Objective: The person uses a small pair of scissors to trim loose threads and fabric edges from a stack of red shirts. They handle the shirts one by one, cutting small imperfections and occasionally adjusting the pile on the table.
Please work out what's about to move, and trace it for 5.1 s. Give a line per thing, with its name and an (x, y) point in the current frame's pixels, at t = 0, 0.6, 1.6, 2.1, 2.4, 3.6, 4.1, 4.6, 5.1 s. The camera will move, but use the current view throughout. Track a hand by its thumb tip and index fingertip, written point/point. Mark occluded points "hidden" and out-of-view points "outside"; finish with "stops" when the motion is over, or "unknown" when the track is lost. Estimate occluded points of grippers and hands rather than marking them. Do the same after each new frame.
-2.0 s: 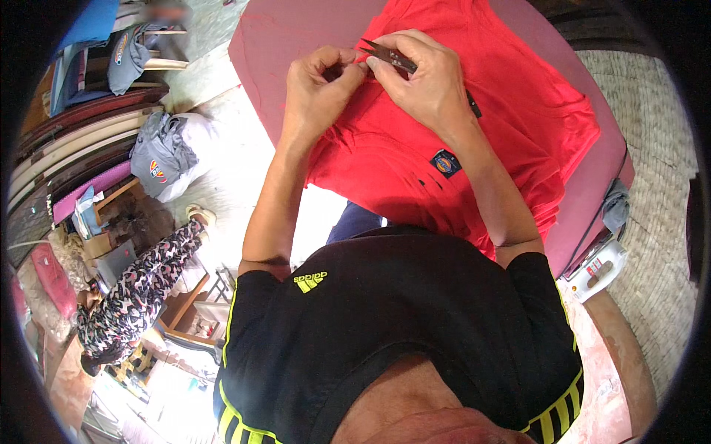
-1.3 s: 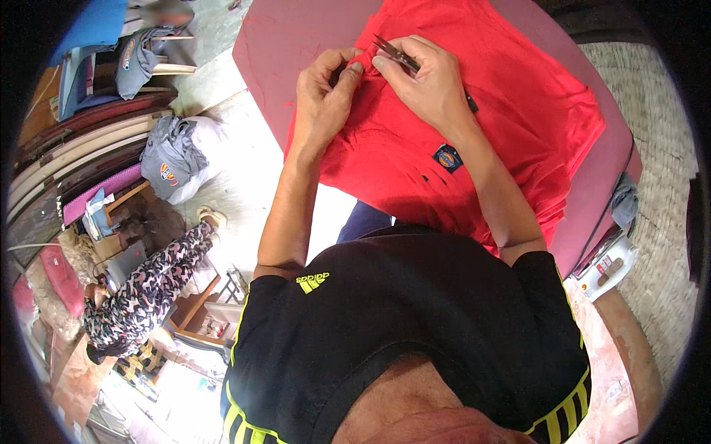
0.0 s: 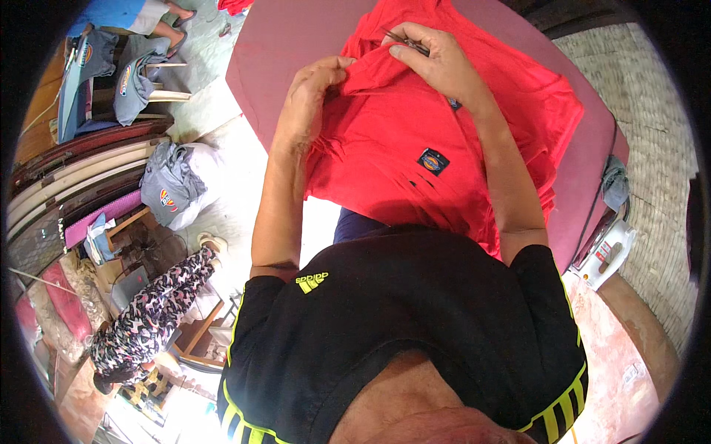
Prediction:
small thread scissors: (409, 43) (390, 63) (410, 70) (397, 72) (384, 69) (396, 74) (374, 78) (390, 65) (413, 101)
red shirt with black neck label: (428, 100) (429, 109) (423, 110) stops
left hand: (341, 78)/(359, 66) (357, 81)/(367, 72) (358, 76)/(362, 68) (356, 73)/(357, 72) (345, 69)/(347, 70) (354, 79)/(355, 73) (347, 72)/(349, 70) (362, 98)/(338, 82) (370, 113)/(361, 115)
right hand: (391, 51)/(386, 44) (373, 67)/(377, 57) (390, 73)/(395, 57) (388, 81)/(389, 67) (382, 79)/(386, 65) (385, 80)/(386, 67) (375, 86)/(376, 74) (385, 75)/(381, 61) (392, 105)/(390, 88)

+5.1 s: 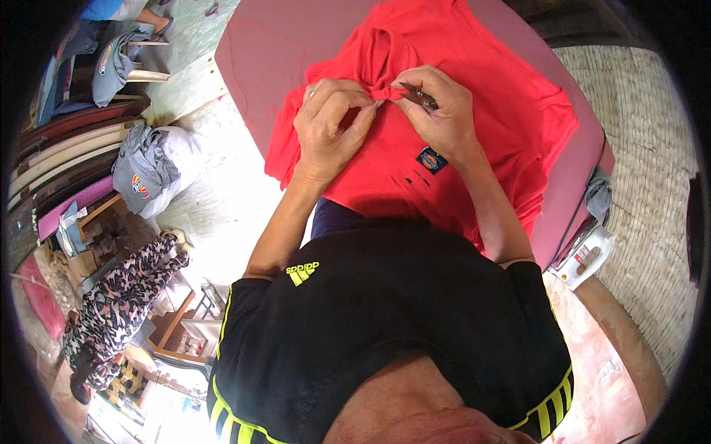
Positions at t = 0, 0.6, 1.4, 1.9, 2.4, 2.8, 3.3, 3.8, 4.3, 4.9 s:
small thread scissors: (419, 97) (421, 112) (424, 111) (423, 103) (429, 106) (423, 106) (423, 77) (420, 95) (441, 73) (404, 116)
red shirt with black neck label: (428, 105) (430, 115) (432, 121) (434, 122) (436, 121) (436, 113) (440, 109) (436, 112) stops
left hand: (372, 104)/(364, 106) (388, 120)/(387, 107) (362, 113)/(354, 109) (395, 120)/(397, 110) (331, 159)/(320, 162) (376, 94)/(371, 78) (368, 78)/(384, 72) (368, 70)/(378, 64) (361, 71)/(372, 62) (344, 104)/(350, 97)
right hand: (395, 98)/(397, 80) (402, 115)/(406, 101) (412, 117)/(415, 91) (410, 106)/(413, 78) (411, 112)/(411, 87) (407, 110)/(409, 88) (394, 79)/(388, 69) (387, 95)/(400, 74) (402, 76)/(405, 59) (406, 107)/(397, 103)

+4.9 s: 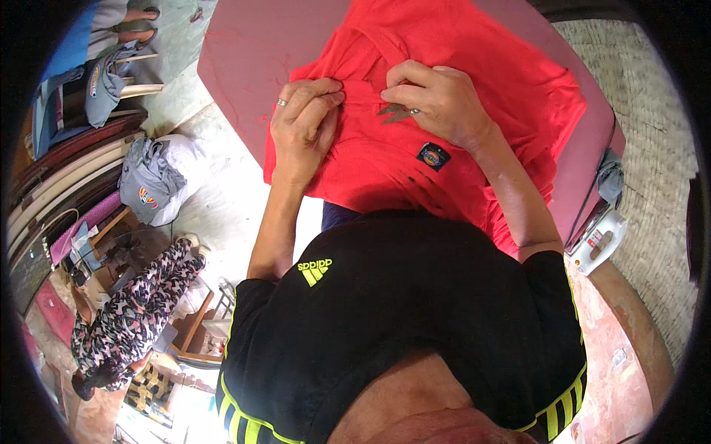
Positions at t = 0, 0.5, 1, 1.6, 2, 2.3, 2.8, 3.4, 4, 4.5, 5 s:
small thread scissors: (400, 111) (409, 100) (425, 106) (402, 101) (389, 99) (381, 93) (371, 100) (359, 105) (346, 114) (372, 109) (362, 111)
left hand: (336, 104)/(341, 98) (358, 101)/(354, 87) (314, 68)/(328, 70) (296, 62)/(310, 59) (299, 63)/(312, 58) (306, 75)/(301, 61) (316, 105)/(318, 95) (326, 108)/(322, 99) (340, 119)/(336, 107) (339, 119)/(337, 112) (327, 110)/(328, 107)
right hand: (402, 102)/(391, 99) (397, 99)/(384, 84) (408, 106)/(409, 76) (392, 96)/(383, 81) (378, 100)/(372, 81) (367, 96)/(364, 83) (352, 105)/(352, 87) (349, 105)/(347, 94) (352, 118)/(349, 102) (349, 113)/(354, 104) (368, 122)/(367, 107)

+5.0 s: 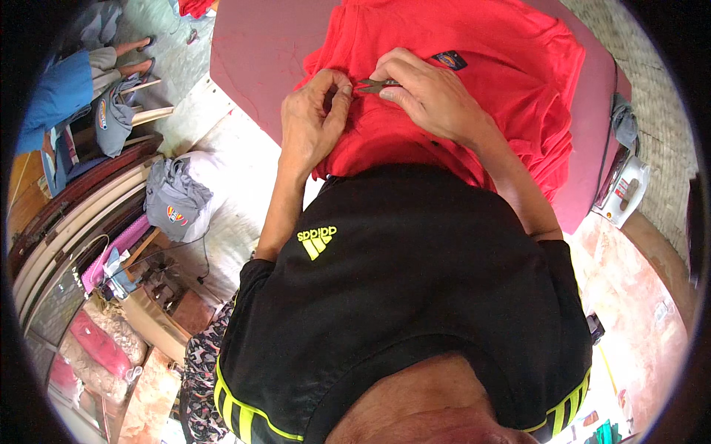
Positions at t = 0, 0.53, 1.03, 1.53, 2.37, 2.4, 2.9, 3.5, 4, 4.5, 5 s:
small thread scissors: (377, 85) (369, 90) (445, 82) (510, 115) (543, 130) (542, 128) (415, 73) (393, 63) (412, 50) (391, 32) (377, 37)
red shirt with black neck label: (438, 67) (440, 68) (439, 75) (437, 66) (431, 62) (430, 62) (427, 67) (446, 77) (450, 76) (451, 67) (452, 68)
left hand: (343, 90)/(343, 87) (345, 90)/(346, 86) (331, 133)/(327, 124) (338, 75)/(339, 71) (333, 58)/(337, 58) (334, 57)/(338, 58) (343, 61)/(350, 61) (354, 60)/(360, 62) (351, 53)/(359, 56) (360, 52)/(351, 43) (358, 54)/(352, 45)
right hand: (384, 94)/(381, 80) (378, 97)/(373, 86) (422, 96)/(422, 73) (501, 120)/(509, 105) (525, 125)/(531, 111) (524, 124)/(530, 111) (408, 79)/(405, 63) (387, 70)/(390, 60) (389, 69)/(384, 43) (369, 43)/(369, 46) (377, 42)/(373, 39)

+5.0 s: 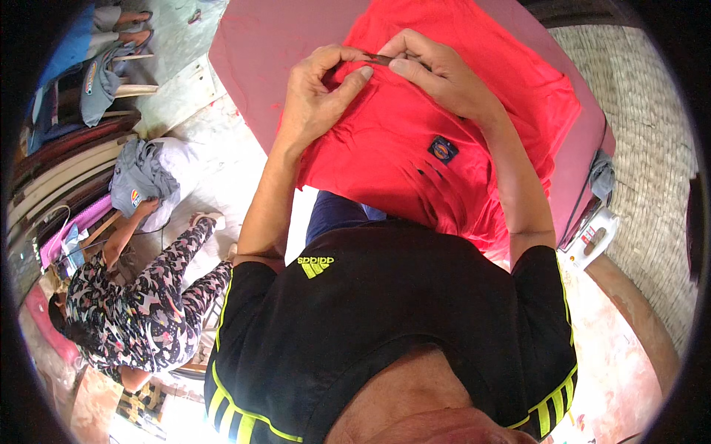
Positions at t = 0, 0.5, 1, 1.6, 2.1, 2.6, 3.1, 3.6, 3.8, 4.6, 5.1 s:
small thread scissors: (391, 61) (492, 146) (516, 206) (515, 107) (576, 151) (559, 184) (528, 204) (540, 194) (550, 199) (471, 135) (513, 155)
red shirt with black neck label: (444, 100) (457, 112) (465, 129) (469, 149) stops
red shirt with black neck label: (483, 44) (483, 44) (483, 44) (480, 68) (492, 79) (516, 116) (490, 123) (494, 92) (497, 85) (467, 104) (472, 111)
left hand: (367, 74)/(363, 63) (338, 98)/(344, 84) (363, 113)/(361, 90) outside (548, 93)/(544, 82) (529, 182)/(536, 172) (486, 173)/(510, 158) (469, 33)/(469, 7) outside (392, 93)/(408, 75) (402, 84)/(407, 77)
right hand: (390, 66)/(385, 62) (485, 160)/(496, 135) (495, 216)/(501, 198) (507, 103)/(521, 91) (574, 138)/(562, 125) (552, 178)/(544, 160) (502, 193)/(521, 177) (526, 176)/(533, 170) (537, 179)/(544, 175) (457, 129)/(459, 120) (488, 133)/(498, 122)

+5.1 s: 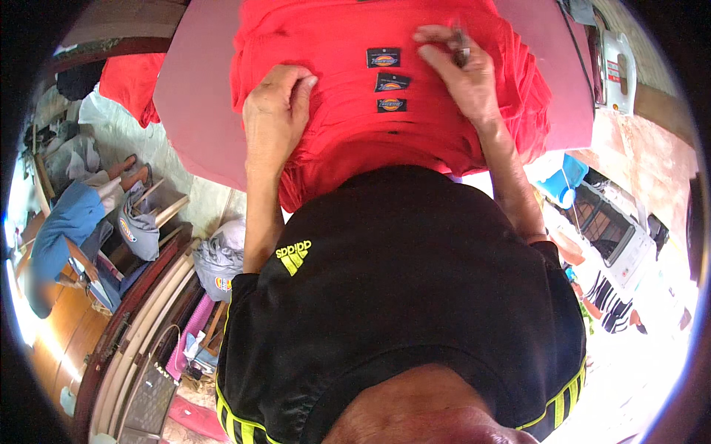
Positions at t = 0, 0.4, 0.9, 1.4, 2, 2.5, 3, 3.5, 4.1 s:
small thread scissors: (460, 49) (400, 100) (433, 64) (325, 80) (329, 80) (314, 113) (307, 119) (310, 74) (302, 100)
red shirt with black neck label: (383, 47) (380, 50) (376, 54) (355, 85) (361, 83) (364, 90) (368, 92) (372, 82) (371, 78)
left hand: (310, 81)/(308, 73) (346, 57)/(354, 44) (369, 120)/(372, 111) (283, 117)/(271, 101) (292, 146)/(262, 130) (295, 142)/(291, 142) (302, 147)/(297, 147) (314, 116)/(296, 108) (288, 132)/(282, 133)
right hand: (419, 50)/(420, 33) (408, 96)/(401, 87) (398, 65)/(397, 55) (307, 95)/(301, 88) (312, 99)/(307, 90) (320, 126)/(307, 107) (318, 121)/(305, 113) (311, 77)/(299, 74) (306, 100)/(289, 96)

